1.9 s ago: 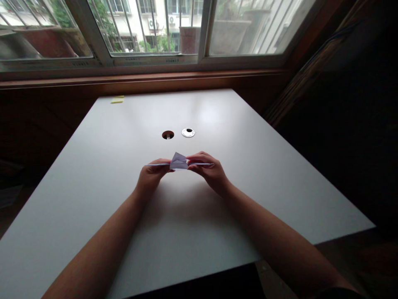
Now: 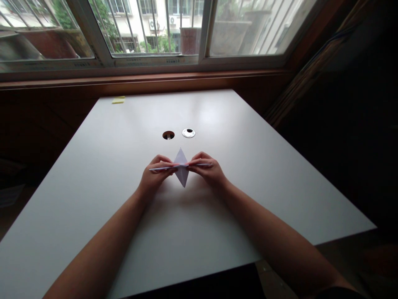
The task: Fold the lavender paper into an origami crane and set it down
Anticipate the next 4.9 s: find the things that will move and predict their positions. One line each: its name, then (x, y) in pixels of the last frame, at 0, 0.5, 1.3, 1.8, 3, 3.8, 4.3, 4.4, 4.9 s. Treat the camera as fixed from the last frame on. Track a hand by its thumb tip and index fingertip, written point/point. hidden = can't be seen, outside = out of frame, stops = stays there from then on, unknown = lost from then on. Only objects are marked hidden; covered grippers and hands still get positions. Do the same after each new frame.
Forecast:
left hand: (176, 170)/(176, 166) (176, 169)/(175, 166) (177, 169)/(177, 169) (161, 158)/(163, 158) (162, 162)/(164, 157) (163, 159)/(164, 155) (163, 161)/(160, 155) (164, 161)/(163, 156) (166, 161)/(165, 158)
right hand: (188, 169)/(187, 165) (189, 168)/(188, 165) (189, 169)/(187, 167) (192, 163)/(192, 160) stops

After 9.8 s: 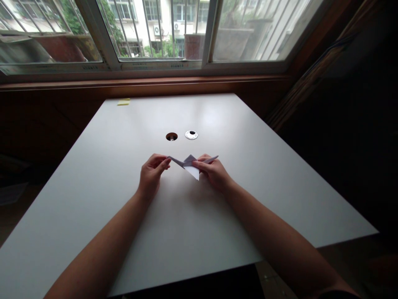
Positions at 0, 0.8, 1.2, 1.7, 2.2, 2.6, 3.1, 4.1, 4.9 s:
lavender origami paper crane: (190, 164) (189, 165) (189, 167) (191, 166) (191, 166) (190, 167) (193, 163) (186, 167) (183, 170)
left hand: (170, 161)/(168, 160) (167, 158)/(166, 162) (167, 161)/(165, 165) (168, 163)/(165, 168) (168, 163)/(165, 168) (166, 160)/(165, 165) (166, 160)/(167, 162) (181, 170)/(180, 166) (179, 168)/(178, 171)

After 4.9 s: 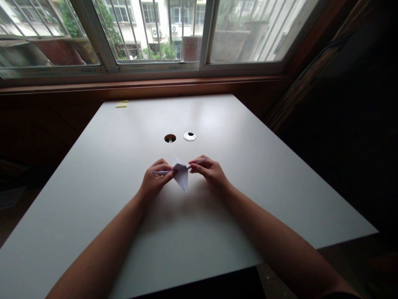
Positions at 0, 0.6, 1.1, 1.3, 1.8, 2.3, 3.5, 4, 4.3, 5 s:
right hand: (194, 166)/(191, 164) (202, 159)/(202, 157) (198, 161)/(198, 157) (194, 167)/(194, 163) (192, 170)/(192, 166) (192, 169)/(193, 165) (196, 165)/(199, 153) (196, 165)/(200, 156) (196, 165)/(200, 160) (190, 171)/(188, 169)

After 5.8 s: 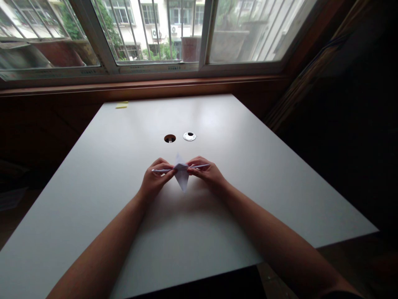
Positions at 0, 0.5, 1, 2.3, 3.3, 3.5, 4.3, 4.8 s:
lavender origami paper crane: (181, 171) (179, 169) (183, 165) (183, 165) (180, 160) (182, 162) stops
right hand: (189, 172)/(188, 165) (187, 185)/(183, 162) (188, 172)/(189, 169) (188, 171)/(190, 167) (195, 163)/(195, 160) (193, 166)/(192, 163) stops

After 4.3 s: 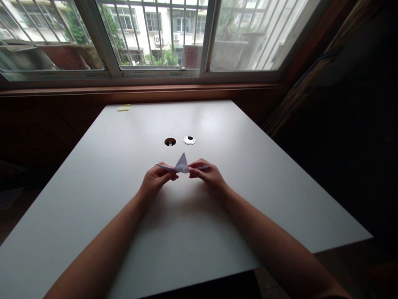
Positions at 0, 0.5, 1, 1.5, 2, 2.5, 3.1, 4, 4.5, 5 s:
lavender origami paper crane: (182, 166) (183, 167) (181, 171) (182, 173) (182, 172) (181, 172) (171, 163) (196, 161) (209, 157) (199, 162)
left hand: (175, 173)/(175, 170) (174, 173)/(173, 168) (174, 175)/(173, 173) (175, 176)/(174, 172) (176, 176)/(173, 173) (175, 174)/(173, 173) (165, 170)/(167, 168) (169, 168)/(166, 158) (164, 166)/(165, 163) (169, 169)/(169, 167)
right hand: (191, 171)/(190, 167) (192, 171)/(192, 168) (191, 175)/(189, 170) (191, 176)/(189, 171) (191, 174)/(189, 170) (190, 172)/(190, 168) (199, 163)/(197, 159) (202, 162)/(199, 162) (209, 158)/(208, 160) (202, 163)/(201, 165)

